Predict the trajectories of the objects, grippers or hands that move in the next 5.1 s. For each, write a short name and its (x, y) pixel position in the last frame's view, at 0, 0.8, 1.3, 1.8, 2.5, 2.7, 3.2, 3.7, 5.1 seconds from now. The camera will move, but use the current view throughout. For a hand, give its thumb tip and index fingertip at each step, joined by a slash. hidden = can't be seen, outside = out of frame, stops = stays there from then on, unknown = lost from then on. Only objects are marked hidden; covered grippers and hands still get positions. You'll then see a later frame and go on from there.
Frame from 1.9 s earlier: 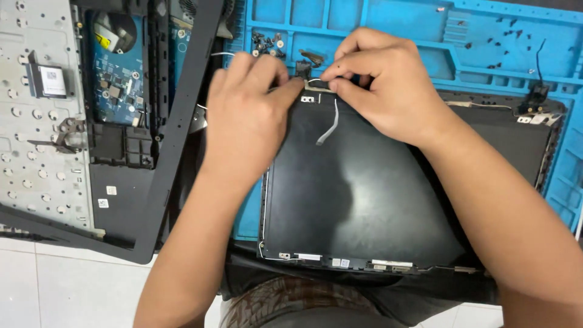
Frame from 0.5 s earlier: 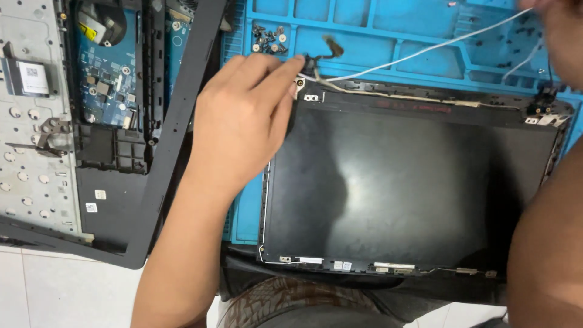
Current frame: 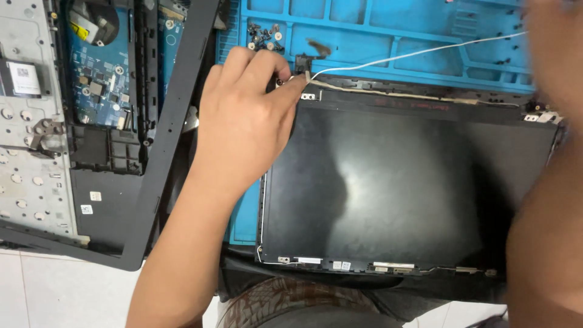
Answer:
thin white antenna wire: (414, 55) (312, 70) (318, 78) (317, 79) (317, 75) (316, 74) (314, 77) (317, 76) (318, 80)
left hand: (294, 95)/(302, 82) (308, 126)/(297, 80) (301, 112)/(300, 69) (312, 120)/(300, 73) (299, 121)/(296, 84) (290, 112)/(292, 72) (296, 121)/(298, 75) (295, 119)/(296, 75) (287, 99)/(287, 92)

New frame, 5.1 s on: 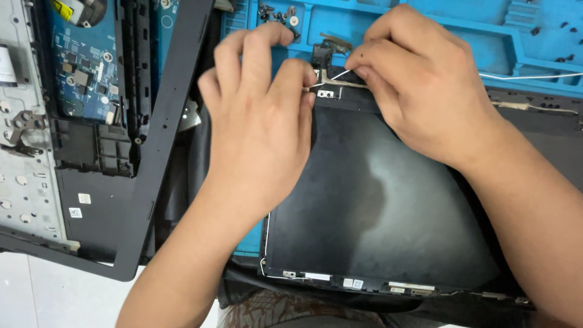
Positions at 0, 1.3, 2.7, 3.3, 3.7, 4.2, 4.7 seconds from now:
left hand: (302, 97)/(303, 89) (303, 125)/(309, 87) (318, 141)/(300, 92) (315, 137)/(308, 93) (314, 137)/(308, 91) (315, 138)/(312, 93) (317, 125)/(313, 95)

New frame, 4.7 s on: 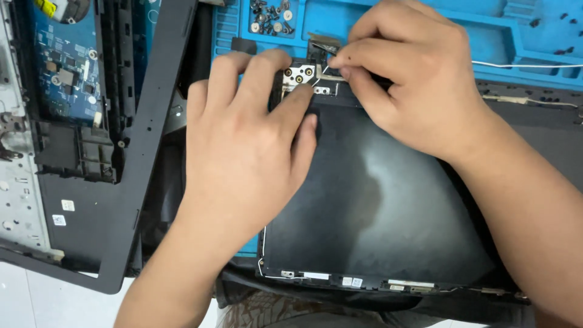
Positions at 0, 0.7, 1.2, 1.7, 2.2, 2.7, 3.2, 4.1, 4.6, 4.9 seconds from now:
thin white antenna wire: (325, 69) (335, 72) (331, 71) (330, 68) (335, 63) (344, 63) (350, 70) (375, 75) (385, 75) (389, 74)
left hand: (313, 123)/(307, 90) (280, 67)/(281, 69) (290, 79)/(290, 75) (289, 80)/(293, 75) (303, 98)/(309, 69) (320, 106)/(322, 79) (330, 112)/(321, 88) (337, 115)/(351, 76) (342, 123)/(365, 72) (346, 125)/(366, 71)
right hand: (360, 66)/(352, 67) (362, 69)/(357, 67) (362, 72)/(355, 70) (374, 69)/(350, 66) (376, 70)/(353, 62) (383, 66)/(362, 65) (384, 68)/(368, 69) (407, 83)/(396, 74) (413, 78)/(408, 73) (421, 75)/(412, 69)

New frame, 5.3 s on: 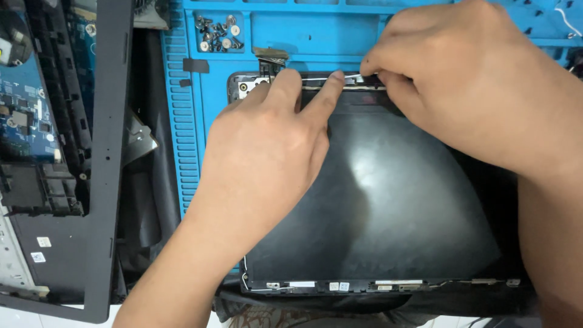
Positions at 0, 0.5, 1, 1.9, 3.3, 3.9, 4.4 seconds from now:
left hand: (316, 130)/(335, 78) (312, 130)/(336, 76) (316, 140)/(338, 78) (307, 115)/(319, 64) (286, 109)/(290, 69) (293, 124)/(301, 80) (304, 130)/(313, 80)
right hand: (388, 78)/(379, 73) (398, 69)/(374, 66) (391, 91)/(377, 82) (403, 93)/(382, 84) (402, 88)/(387, 89) (403, 80)/(388, 79) (397, 82)/(383, 78)

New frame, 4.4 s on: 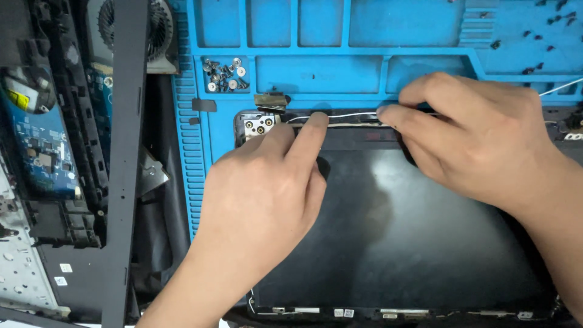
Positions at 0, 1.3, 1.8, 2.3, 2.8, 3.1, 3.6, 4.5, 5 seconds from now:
thin white antenna wire: (355, 114) (352, 120) (361, 125) (354, 123) (356, 122) (357, 121) (360, 124) (380, 121) (385, 122)
left hand: (311, 166)/(319, 118) (327, 161)/(330, 120) (336, 171)/(351, 123) (312, 161)/(316, 131) (325, 174)/(330, 121) (327, 174)/(330, 119) (342, 171)/(349, 125) (368, 170)/(361, 119) (370, 169)/(369, 119)
right hand: (407, 116)/(391, 114) (398, 126)/(376, 124) (392, 125)/(379, 125) (392, 127)/(381, 126) (393, 129)/(380, 128) (395, 130)/(380, 126) (403, 128)/(379, 124) (391, 122)/(398, 109) (392, 124)/(402, 113)

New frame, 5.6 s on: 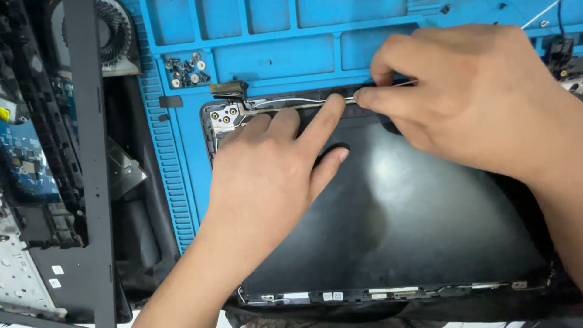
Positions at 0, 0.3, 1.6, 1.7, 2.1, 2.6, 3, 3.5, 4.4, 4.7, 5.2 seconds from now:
thin white antenna wire: (350, 98) (351, 99) (359, 100) (360, 100) (368, 106) (359, 97) (350, 101) (350, 100) (376, 100) (386, 102) (399, 97)
left hand: (341, 154)/(333, 99) (346, 158)/(334, 96) (353, 165)/(341, 97) (354, 166)/(342, 97) (356, 168)/(343, 98) (354, 169)/(340, 99) (352, 171)/(337, 97) (348, 164)/(326, 97) (370, 198)/(367, 130) (370, 198)/(367, 132) (379, 213)/(387, 140)
right hand: (388, 100)/(377, 102) (399, 96)/(381, 101) (377, 103)/(383, 94) (379, 106)/(383, 91) (392, 113)/(388, 85) (393, 93)/(386, 84) (368, 101)/(374, 97) (369, 102)/(380, 92) (413, 105)/(398, 97) (418, 102)/(414, 103) (427, 93)/(421, 91)

